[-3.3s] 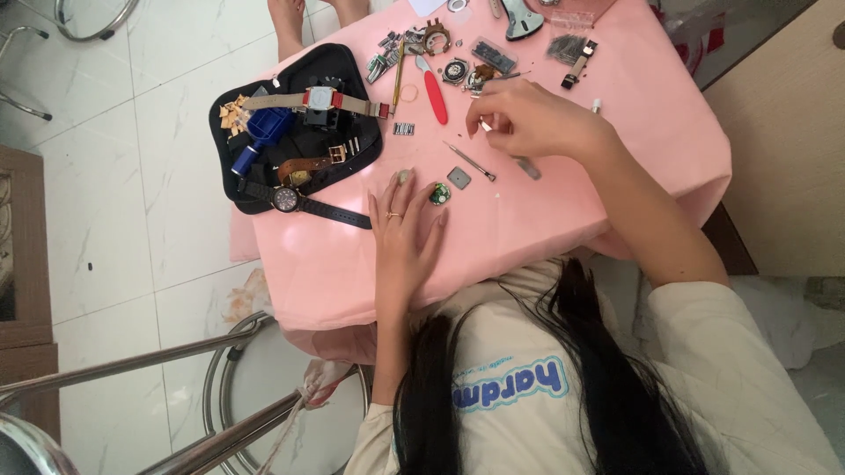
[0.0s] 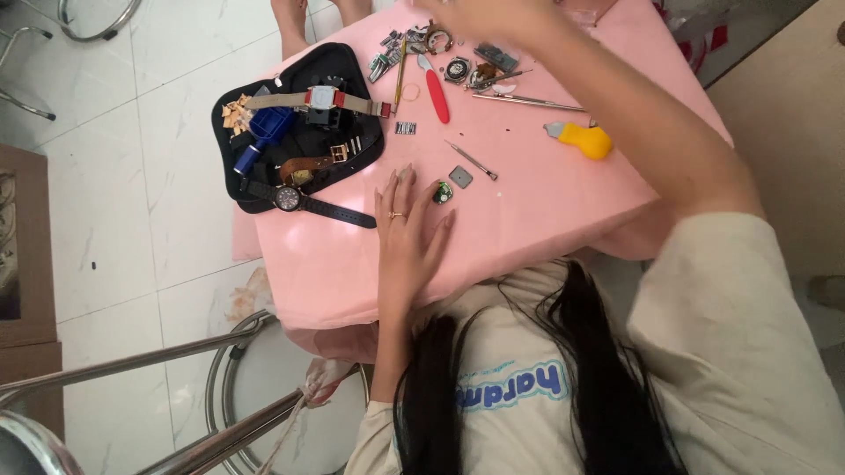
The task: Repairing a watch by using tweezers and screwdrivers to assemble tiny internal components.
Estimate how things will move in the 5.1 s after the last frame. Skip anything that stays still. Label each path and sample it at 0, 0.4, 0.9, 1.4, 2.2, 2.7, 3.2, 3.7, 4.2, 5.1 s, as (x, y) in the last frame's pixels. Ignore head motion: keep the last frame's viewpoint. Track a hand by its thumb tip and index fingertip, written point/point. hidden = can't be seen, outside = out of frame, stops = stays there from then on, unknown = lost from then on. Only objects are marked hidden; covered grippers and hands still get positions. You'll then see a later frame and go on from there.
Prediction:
metal tweezers: hidden hidden (465, 144) (455, 170) (479, 130) (471, 146) stops

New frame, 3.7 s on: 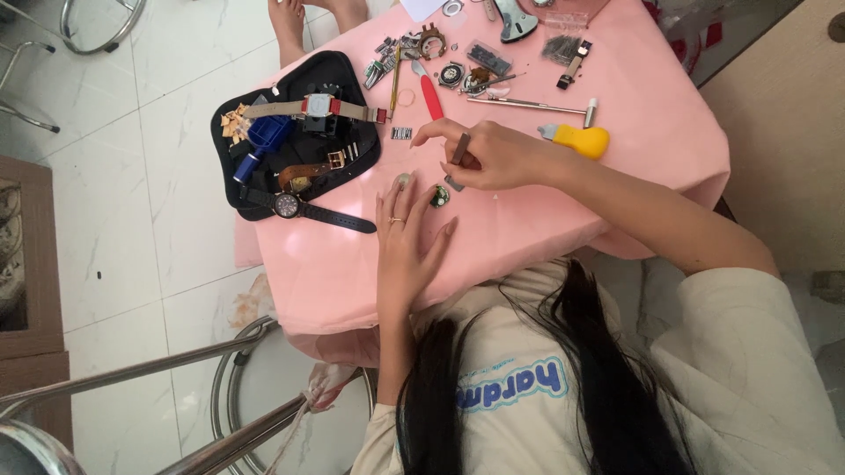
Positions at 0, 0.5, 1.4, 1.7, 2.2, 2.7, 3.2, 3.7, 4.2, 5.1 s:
round green watch movement: (438, 197) (438, 197) (438, 197) (438, 197) (438, 197) (438, 197) (438, 197) (438, 197) (439, 198) (429, 212)

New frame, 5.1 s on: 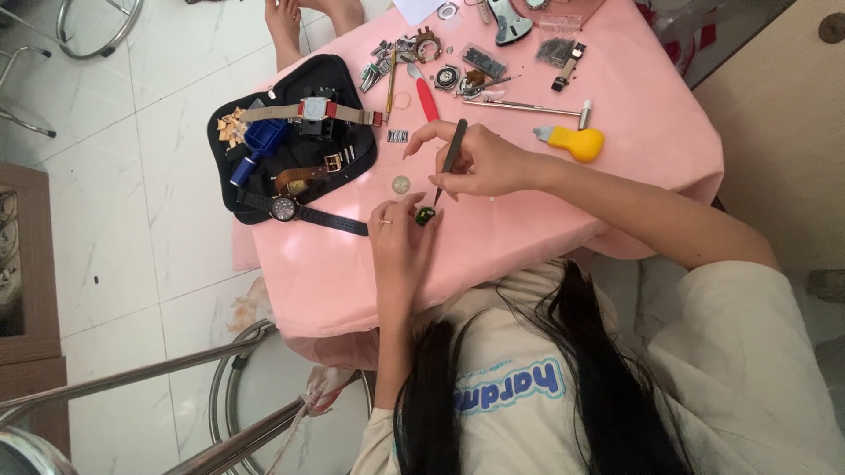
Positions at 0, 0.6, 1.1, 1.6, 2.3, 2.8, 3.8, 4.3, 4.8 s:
metal tweezers: (450, 158) (448, 157) (445, 159) (446, 159) (447, 150) (426, 154) (433, 149) (439, 183) (435, 189)
round green watch movement: (425, 215) (423, 217) (424, 216) (425, 216) (412, 215) (395, 213) (388, 215) (392, 214) (396, 214)
left hand: (440, 215)/(425, 197) (442, 216)/(427, 204) (442, 215)/(429, 204) (443, 216)/(430, 205) (425, 214)/(412, 197) (406, 210)/(395, 201) (394, 208)/(377, 197) (399, 207)/(387, 200) (405, 209)/(396, 203)
right hand: (439, 178)/(413, 149) (436, 178)/(412, 150) (435, 179)/(411, 150) (432, 179)/(411, 149) (428, 174)/(423, 161) (430, 166)/(411, 146) (429, 165)/(422, 153) (427, 192)/(408, 177) (429, 198)/(407, 186)

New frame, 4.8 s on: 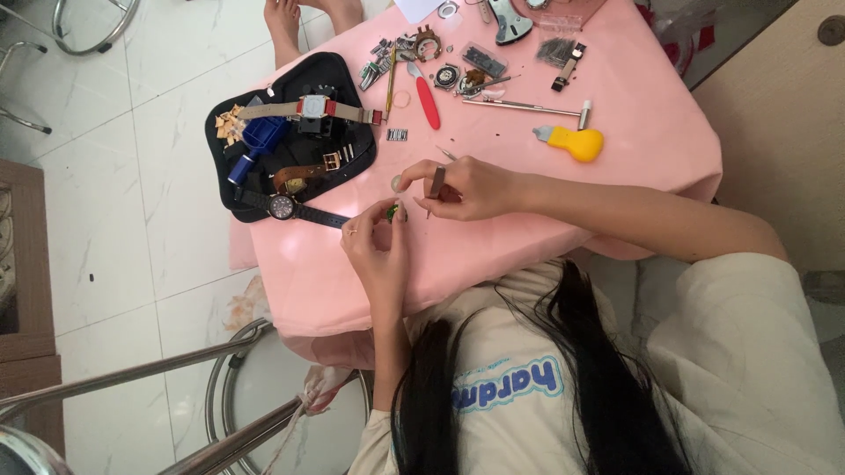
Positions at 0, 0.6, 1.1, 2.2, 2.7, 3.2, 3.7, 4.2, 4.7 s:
metal tweezers: (434, 187) (436, 175) (443, 150) (426, 166) (437, 194) (442, 187) stops
left hand: (403, 207)/(395, 202) (416, 212)/(407, 203) (437, 206)/(420, 186) (414, 198)/(412, 196) (421, 202)/(416, 203) (393, 200)/(391, 181) (408, 211)/(404, 189) (410, 214)/(410, 200) (411, 216)/(411, 201)
right hand: (428, 197)/(406, 185) (426, 189)/(412, 176) (432, 168)/(424, 142) (415, 183)/(411, 149) (432, 197)/(435, 185) (442, 189)/(454, 179) stops

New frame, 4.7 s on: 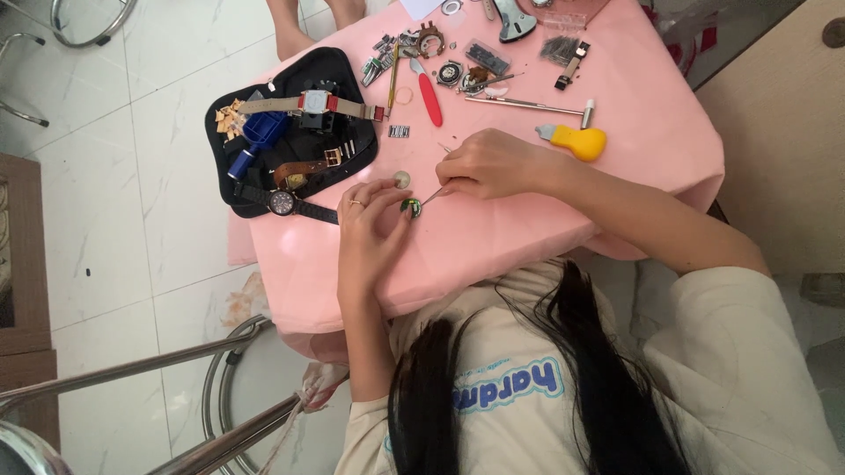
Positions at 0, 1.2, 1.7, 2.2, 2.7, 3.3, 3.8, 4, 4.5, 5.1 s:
metal tweezers: (445, 186) (444, 186) (455, 137) (462, 126) (463, 131) hidden hidden hidden hidden hidden
round green watch movement: (411, 207) (411, 208) (415, 211) (433, 192) stops
small precision screwdriver: (446, 149) (446, 149) (446, 149) (446, 149) (446, 149) (459, 163) (466, 173) (457, 175) (463, 177) (465, 177)
left hand: (411, 213)/(411, 198) (411, 212)/(413, 198) (424, 233)/(415, 209) (442, 218)/(436, 193) (443, 224)/(433, 190) stops
right hand: (446, 193)/(456, 183) (444, 191)/(454, 182) (449, 137)/(459, 131) (464, 126)/(471, 118) (460, 133)/(459, 121) (459, 163)/(456, 147) (463, 159)/(456, 151) (464, 158)/(459, 152) (458, 168)/(450, 152) (461, 165)/(450, 153)

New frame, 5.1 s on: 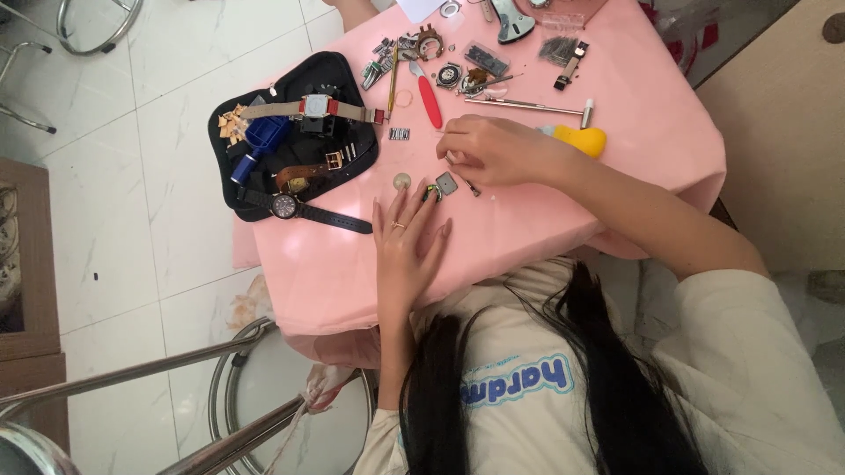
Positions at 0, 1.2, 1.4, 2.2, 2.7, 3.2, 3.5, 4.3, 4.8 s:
small precision screwdriver: (465, 181) (443, 149) (443, 151) (441, 150) (448, 142) (459, 120) (465, 129) (440, 162) (439, 166)
right hand: (463, 167)/(451, 156) (458, 151)/(428, 140) (454, 152)/(433, 143) (442, 138)/(432, 133) (451, 124)/(432, 116) (446, 119)/(442, 115) (442, 128)/(437, 125) (430, 170)/(434, 174) (429, 177)/(431, 176)

